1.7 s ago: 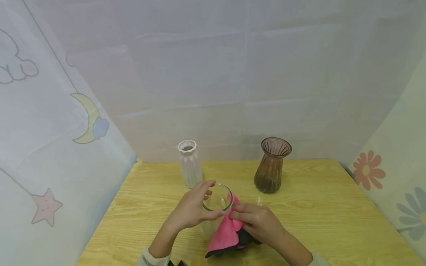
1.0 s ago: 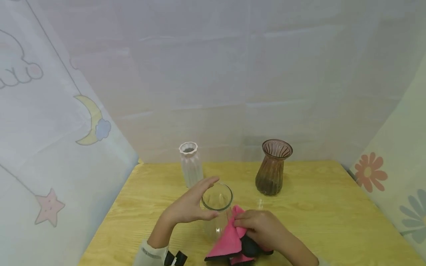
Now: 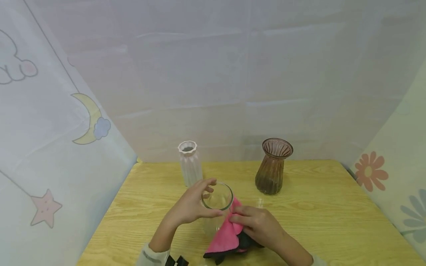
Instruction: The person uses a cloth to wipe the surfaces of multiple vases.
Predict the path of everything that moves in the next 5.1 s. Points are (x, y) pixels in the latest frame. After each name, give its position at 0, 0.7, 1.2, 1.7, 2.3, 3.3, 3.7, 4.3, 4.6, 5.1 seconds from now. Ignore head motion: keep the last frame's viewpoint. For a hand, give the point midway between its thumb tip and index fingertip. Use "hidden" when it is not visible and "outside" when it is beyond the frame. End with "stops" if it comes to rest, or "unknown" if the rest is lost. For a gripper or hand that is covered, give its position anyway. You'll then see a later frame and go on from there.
pink and black cloth: (229, 236) (234, 231) (228, 228) (230, 240) (234, 227) (232, 242) (235, 224) (229, 224) (228, 229) (230, 238)
right hand: (236, 222) (241, 216) (237, 216) (241, 229) (240, 212) (239, 230) (241, 207) (237, 211) (237, 218) (239, 227)

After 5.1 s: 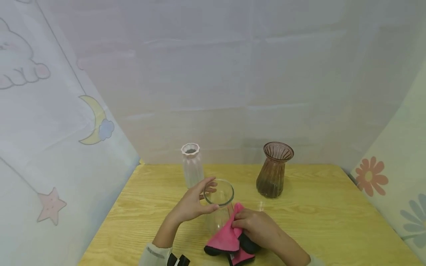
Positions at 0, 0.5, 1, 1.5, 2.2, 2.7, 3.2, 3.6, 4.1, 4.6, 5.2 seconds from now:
pink and black cloth: (231, 239) (231, 224) (229, 226) (233, 243) (230, 222) (228, 229) (233, 238) (234, 222) (231, 225) (233, 236) (237, 220)
right hand: (240, 228) (239, 209) (234, 213) (238, 230) (237, 209) (235, 221) (242, 228) (241, 207) (237, 212) (240, 227) (242, 209)

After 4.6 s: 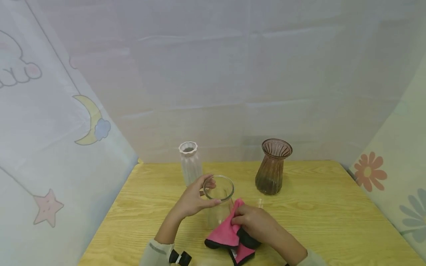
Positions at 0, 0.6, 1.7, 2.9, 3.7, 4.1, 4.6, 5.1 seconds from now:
pink and black cloth: (232, 234) (236, 219) (235, 240) (231, 234) (233, 218) (228, 221) (228, 229) (233, 230)
right hand: (238, 225) (241, 208) (240, 226) (238, 220) (240, 205) (234, 207) (238, 220) (244, 220)

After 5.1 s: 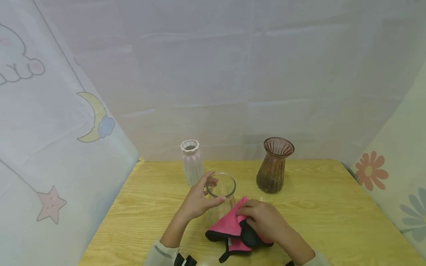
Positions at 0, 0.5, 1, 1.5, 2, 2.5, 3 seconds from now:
clear glass vase: (221, 199) (223, 196) (226, 190) (230, 183) (231, 178) (232, 169) (232, 170)
pink and black cloth: (234, 228) (247, 217) (253, 209) (268, 206) (281, 202) (289, 194) (294, 182)
left hand: (225, 185) (228, 179) (231, 173) (234, 166) (234, 160) (235, 152) (261, 142)
right hand: (246, 218) (256, 203) (267, 200) (287, 200) (304, 194) (316, 187) (318, 173)

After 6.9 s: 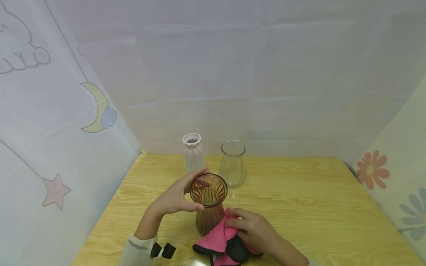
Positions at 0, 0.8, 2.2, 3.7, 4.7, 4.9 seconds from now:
brown ribbed glass vase: (209, 205) (208, 201) (208, 200) (207, 198) stops
pink and black cloth: (225, 239) (217, 225) (217, 225) (217, 222) stops
right hand: (233, 228) (227, 216) (225, 214) (224, 212) (227, 204) (225, 205)

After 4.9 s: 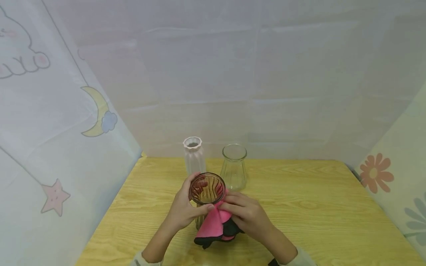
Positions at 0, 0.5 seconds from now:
right hand: (227, 210) (226, 221)

